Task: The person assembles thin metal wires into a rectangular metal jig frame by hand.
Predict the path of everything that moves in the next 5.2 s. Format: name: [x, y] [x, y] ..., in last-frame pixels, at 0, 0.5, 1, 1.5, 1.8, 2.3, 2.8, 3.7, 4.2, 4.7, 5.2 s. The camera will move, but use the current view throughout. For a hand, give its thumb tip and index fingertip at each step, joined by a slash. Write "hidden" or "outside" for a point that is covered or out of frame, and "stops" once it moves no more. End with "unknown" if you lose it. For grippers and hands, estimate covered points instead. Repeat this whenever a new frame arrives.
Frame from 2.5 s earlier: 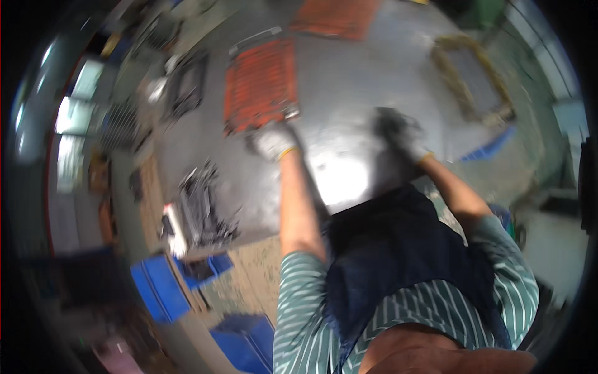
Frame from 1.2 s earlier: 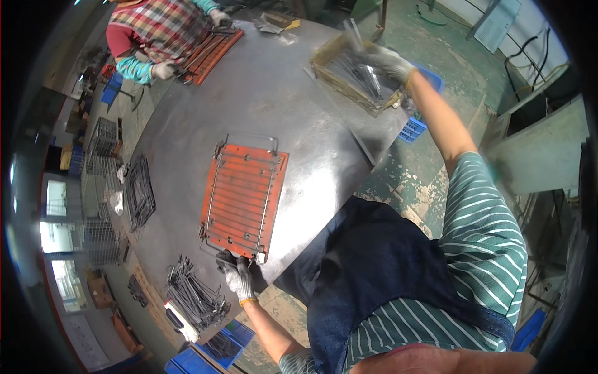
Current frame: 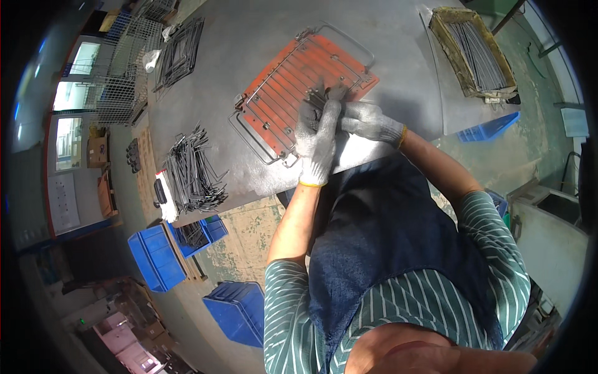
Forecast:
red-orange jig plate with wide-handled wire frame: [304, 95] [304, 95] [304, 95] [304, 95] [304, 95] [304, 97] [316, 104] stops
bundle of straight metal wires: [322, 101] [325, 106] [332, 113] [338, 128] [347, 137] [373, 119] [376, 114] [334, 102] [329, 87] [338, 89] [333, 97]
left hand: [335, 103]/[324, 83] [337, 114]/[335, 98] [344, 126]/[341, 117] [349, 134]/[348, 124] [360, 147]/[363, 133] [251, 134]/[228, 132] [260, 133]/[240, 124] [341, 86]/[352, 86] [332, 71]/[339, 75] [349, 78]/[331, 57] [344, 84]/[341, 65]
right hand: [336, 122]/[335, 117] [337, 125]/[334, 120] [340, 134]/[333, 120] [342, 142]/[332, 122] [350, 150]/[339, 131] [358, 134]/[350, 126] [364, 137]/[359, 127] [356, 126]/[346, 134] [339, 112]/[331, 110] [348, 137]/[340, 121] [378, 73]/[380, 61]

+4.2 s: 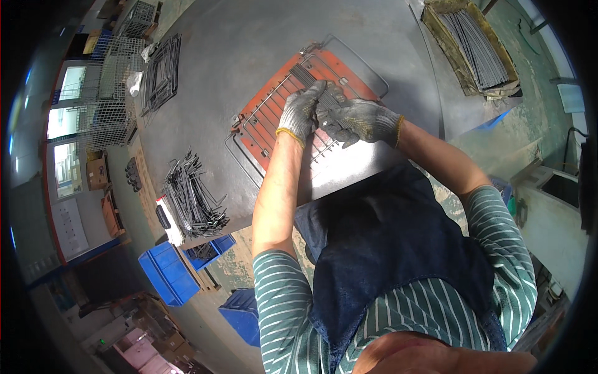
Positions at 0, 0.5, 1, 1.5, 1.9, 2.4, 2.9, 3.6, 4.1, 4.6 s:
bundle of straight metal wires: [320, 96] [330, 98] [326, 108] [313, 118] [297, 131] [292, 134] [302, 128] [302, 123] stops
left hand: [321, 81]/[329, 83] [340, 86]/[319, 64] [336, 94]/[330, 73] [328, 111]/[321, 87] [306, 116]/[294, 92] [289, 135]/[275, 115] [296, 134]/[281, 117] [219, 166]/[209, 161] [185, 180]/[184, 188] [181, 186]/[177, 186]
right hand: [334, 126]/[324, 122] [345, 151]/[334, 136] [371, 76]/[372, 62] [363, 78]/[367, 64] [365, 82]/[368, 69] [374, 85]/[367, 67] [373, 74]/[371, 62] [379, 78]/[374, 65] [387, 73]/[386, 61] [389, 74]/[382, 62]

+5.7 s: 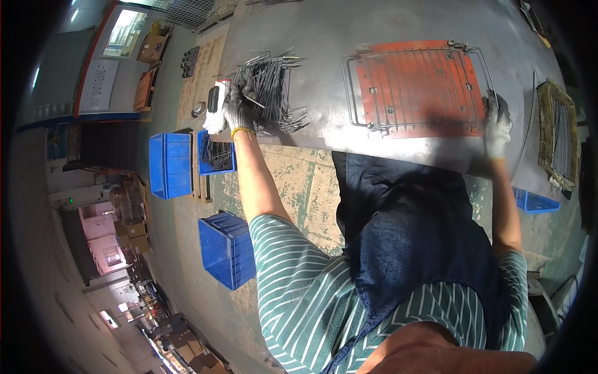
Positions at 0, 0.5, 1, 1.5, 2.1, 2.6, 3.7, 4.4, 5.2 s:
thin metal wire with flattened ends: [245, 96] [413, 69] [455, 87] [457, 88] hidden hidden hidden hidden hidden
thin metal wire with flattened ends: hidden hidden hidden hidden hidden [277, 78] [328, 87] [292, 75] [388, 91]
left hand: [234, 83]/[241, 80] [402, 59]/[416, 62] [466, 83]/[464, 90] [469, 91]/[465, 74] [398, 64]/[388, 52] [289, 82]/[284, 85] [329, 73]/[336, 78] [275, 69]/[280, 67] [397, 81]/[402, 90]
right hand: [491, 111]/[493, 93] [490, 133]/[492, 117] [483, 122]/[476, 122] [467, 122]/[472, 114] [486, 121]/[492, 110] [485, 121]/[488, 110] [489, 124]/[492, 112] [488, 126]/[491, 113] [414, 149]/[412, 131]

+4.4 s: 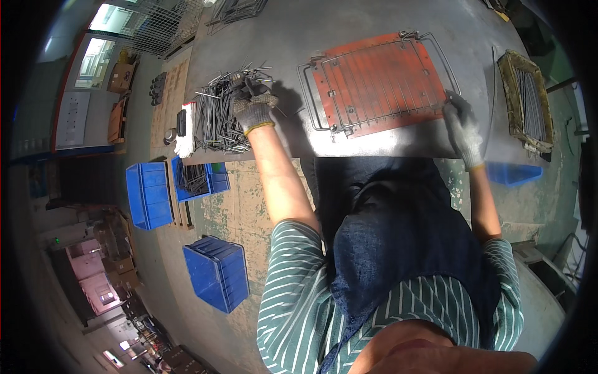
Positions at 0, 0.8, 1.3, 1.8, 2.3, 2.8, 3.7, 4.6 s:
red-orange jig plate with wide-handled wire frame: [377, 84] [377, 84] [377, 84] [377, 84] [377, 84] [381, 87] [436, 12] [436, 12]
bundle of straight metal wires: [377, 85] [377, 85] [377, 85] [377, 85] [377, 85] [384, 85] [436, 12] [436, 12]
thin metal wire with flattened ends: [250, 92] [343, 92] [333, 83] [329, 93] [328, 95] hidden hidden hidden
left hand: [234, 88]/[238, 85] [351, 81]/[358, 89] [347, 83]/[353, 92] [348, 95]/[345, 76] [346, 96]/[342, 78] [319, 113]/[322, 124] [331, 69]/[320, 62] [313, 82]/[303, 77]
right hand: [450, 108]/[451, 94] [377, 143]/[373, 126] [360, 141]/[350, 125] [347, 135]/[347, 125] [348, 133]/[346, 121] [437, 138]/[434, 131] [430, 134]/[428, 126] [457, 89]/[460, 89]

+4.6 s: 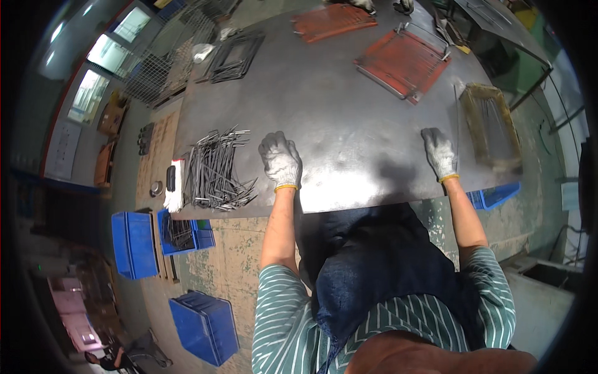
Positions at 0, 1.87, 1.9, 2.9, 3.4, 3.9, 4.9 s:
orange jig plate with narrow-handled wire frame: [334, 22] [341, 137] [340, 137] [347, 134] stops
long flat metal strip: [458, 126] [464, 122] [463, 124] [413, 56] [403, 50] [390, 53] [443, 118]
left hand: [293, 142]/[284, 137] [380, 164]/[377, 145] [380, 163]/[379, 144] [388, 137]/[390, 125] [390, 135]/[390, 128] [392, 133]/[390, 128] [388, 125]/[387, 116]
right hand: [424, 134]/[427, 132] [419, 126]/[411, 112] [416, 128]/[409, 112] [392, 51]/[386, 55] [382, 50]/[373, 50] [375, 57]/[368, 56] [458, 115]/[466, 110]

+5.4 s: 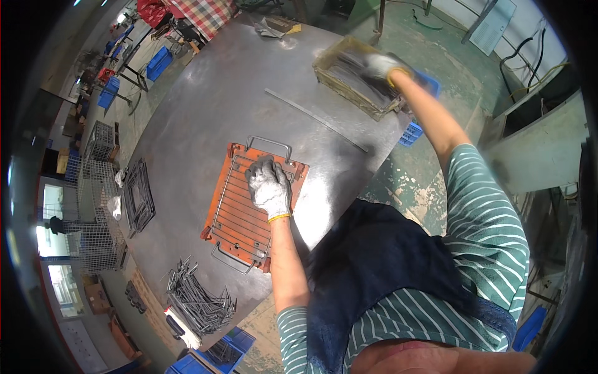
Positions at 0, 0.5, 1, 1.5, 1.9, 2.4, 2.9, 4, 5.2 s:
bundle of straight metal wires: [363, 69] [355, 61] [279, 195] [282, 198] [300, 215] [259, 196] [255, 186] [258, 200] [252, 219]
left hand: [276, 166]/[269, 160] [277, 167]/[268, 160] [286, 197]/[281, 191] [293, 208]/[285, 199] [305, 217]/[303, 209] [247, 182]/[256, 175] [257, 178]/[247, 187] [259, 191]/[247, 176] [254, 221]/[236, 204]
right hand: [364, 73]/[368, 69] [351, 63]/[346, 67] [300, 205]/[299, 195] [304, 212]/[293, 203] [311, 220]/[294, 209] [273, 198]/[272, 210] [281, 205]/[269, 202] [289, 157]/[275, 145] [291, 148]/[278, 140]

